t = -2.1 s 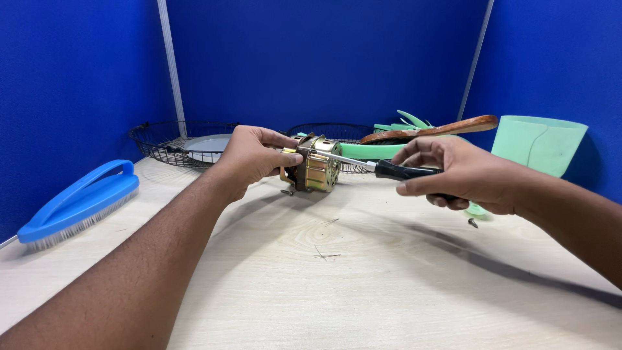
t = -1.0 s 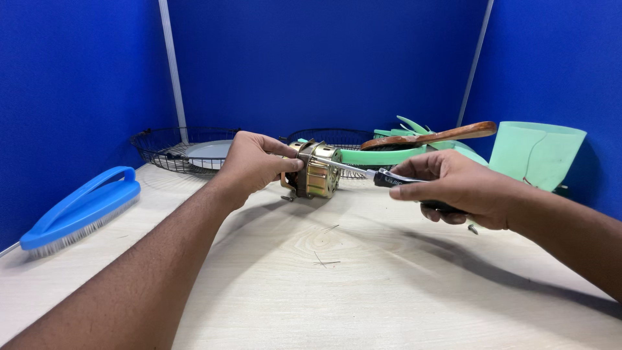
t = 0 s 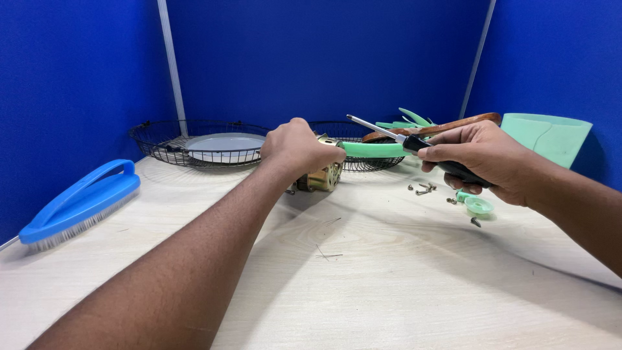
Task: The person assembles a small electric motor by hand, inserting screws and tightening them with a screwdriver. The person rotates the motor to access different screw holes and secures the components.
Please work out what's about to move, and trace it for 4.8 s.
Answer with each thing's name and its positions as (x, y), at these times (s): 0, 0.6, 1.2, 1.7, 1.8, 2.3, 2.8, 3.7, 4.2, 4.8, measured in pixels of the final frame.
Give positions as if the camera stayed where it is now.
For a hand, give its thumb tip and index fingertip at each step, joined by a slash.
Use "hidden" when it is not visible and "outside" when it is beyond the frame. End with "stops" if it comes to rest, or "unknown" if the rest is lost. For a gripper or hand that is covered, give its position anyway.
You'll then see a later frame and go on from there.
black-handled screwdriver: (418, 146) (409, 155) (404, 163) (402, 164) (403, 163) (407, 158) (401, 156) (396, 157) (393, 152) (395, 141)
left hand: (338, 160)/(308, 156) (348, 161)/(300, 134) (339, 175)/(291, 139) (301, 149)/(296, 146) (301, 149)/(298, 146) (308, 159)/(300, 151) (298, 155)/(294, 149) stops
right hand: (420, 155)/(417, 156) (412, 169)/(412, 163) (409, 180)/(411, 167) (424, 184)/(415, 159) (422, 181)/(417, 159) (429, 175)/(422, 154) (422, 174)/(416, 151) (413, 174)/(408, 153) (430, 174)/(423, 144) (442, 153)/(440, 132)

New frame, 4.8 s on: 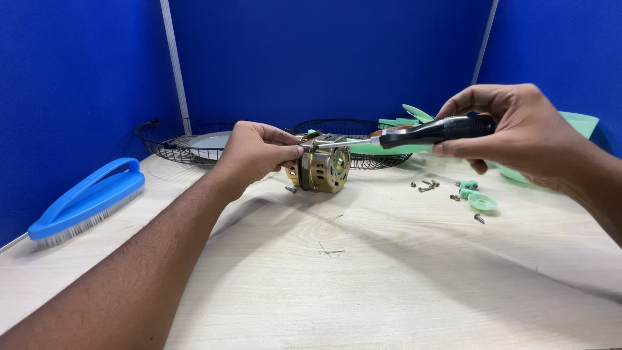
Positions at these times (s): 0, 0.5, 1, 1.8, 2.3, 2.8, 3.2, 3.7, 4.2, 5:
black-handled screwdriver: (398, 138) (399, 145) (402, 142) (400, 146) (398, 151) (394, 151) (391, 151) stops
left hand: (300, 152)/(298, 146) (301, 153)/(297, 147) (294, 149)/(295, 146) (295, 155)/(295, 150) (322, 173)/(291, 142) (329, 167)/(297, 145) (321, 168)/(296, 145) (321, 169)/(297, 148) (321, 169)/(295, 147) (289, 149)/(288, 148)
right hand: (445, 150)/(443, 129) (436, 165)/(440, 137) (440, 158)/(443, 136) (439, 156)/(448, 148) (432, 171)/(441, 151) (432, 173)/(438, 152) (438, 139)/(435, 154) (432, 164)/(436, 159) (427, 162)/(432, 155) (425, 165)/(424, 148)

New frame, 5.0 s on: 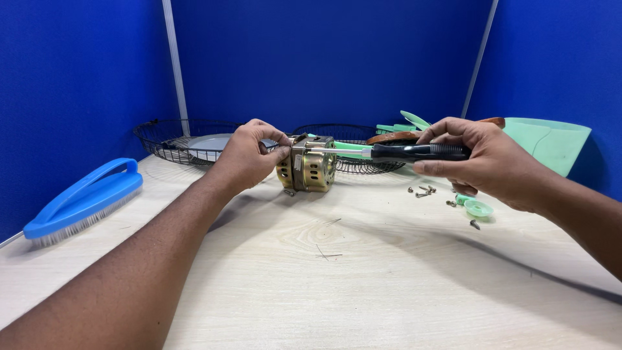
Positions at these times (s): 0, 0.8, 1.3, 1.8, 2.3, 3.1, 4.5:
black-handled screwdriver: (388, 154) (387, 162) (385, 166) (383, 166) (385, 169) (387, 173) (388, 168)
left hand: (288, 153)/(287, 151) (286, 155)/(285, 151) (323, 175)/(301, 133) (330, 172)/(300, 135) (327, 181)/(295, 131) (329, 185)/(295, 131) (334, 176)/(309, 135)
right hand: (423, 170)/(421, 154) (412, 162)/(412, 180) (395, 176)/(391, 171) (394, 164)/(395, 186) (390, 183)/(391, 179) (389, 166)/(391, 194) (380, 176)/(380, 178)

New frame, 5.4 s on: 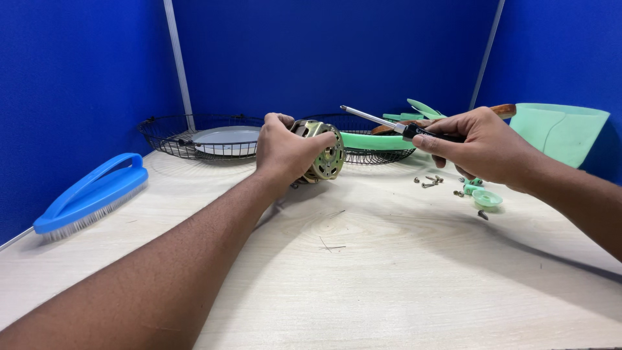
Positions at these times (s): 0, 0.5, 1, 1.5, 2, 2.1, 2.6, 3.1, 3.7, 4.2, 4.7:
brass-colored electric motor: (315, 152) (312, 154) (313, 158) (339, 155) (321, 155) (319, 155) (313, 161) stops
black-handled screwdriver: (417, 133) (414, 142) (413, 144) (419, 132) (410, 141) (407, 146) (404, 154) (405, 160) (408, 159) (408, 153) (407, 153)
left hand: (329, 141)/(287, 125) (319, 152)/(301, 146) (332, 157)/(301, 150) (353, 150)/(310, 125) (342, 157)/(302, 126) (341, 155)/(301, 125) (294, 143)/(295, 139) (300, 139)/(300, 139) stops
right hand: (416, 145)/(415, 144) (412, 156)/(418, 159) (412, 157)/(420, 159) (419, 144)/(422, 143) (422, 158)/(417, 140) (422, 162)/(416, 143) (417, 169)/(410, 151) (415, 163)/(415, 167) (417, 158)/(423, 174) (421, 168)/(419, 150) (420, 168)/(419, 146)

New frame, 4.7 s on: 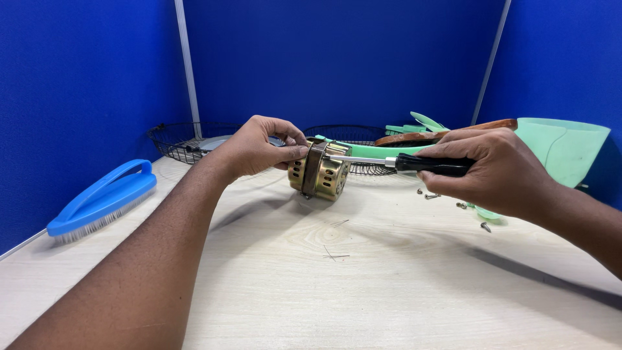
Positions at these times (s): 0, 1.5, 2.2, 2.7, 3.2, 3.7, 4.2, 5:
black-handled screwdriver: (410, 163) (402, 177) (410, 176) (411, 174) (413, 165) (412, 164) (412, 171) (408, 176)
left hand: (307, 149)/(308, 149) (302, 149)/(301, 148) (308, 148)/(306, 148) (309, 150)/(305, 148) (310, 147)/(306, 146) (310, 149)/(311, 141) (327, 173)/(314, 124) (352, 195)/(329, 140)
right hand: (422, 179)/(422, 157) (416, 197)/(419, 173) (424, 165)/(426, 184) (429, 171)/(428, 180) (430, 178)/(421, 164) (423, 177)/(416, 155) (429, 193)/(421, 168) (418, 186)/(408, 171)

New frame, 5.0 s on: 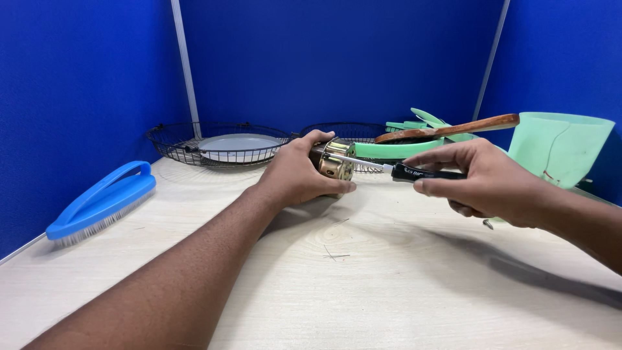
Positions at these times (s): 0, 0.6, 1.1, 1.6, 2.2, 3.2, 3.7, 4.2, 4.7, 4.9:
right hand: (418, 184)/(408, 168) (417, 181)/(423, 198) (415, 184)/(416, 197) (413, 189)/(417, 167) (411, 186)/(414, 173) (405, 173)/(408, 198) (409, 191)/(406, 177) (407, 185)/(411, 164) (397, 191)/(402, 186) (397, 186)/(402, 171)

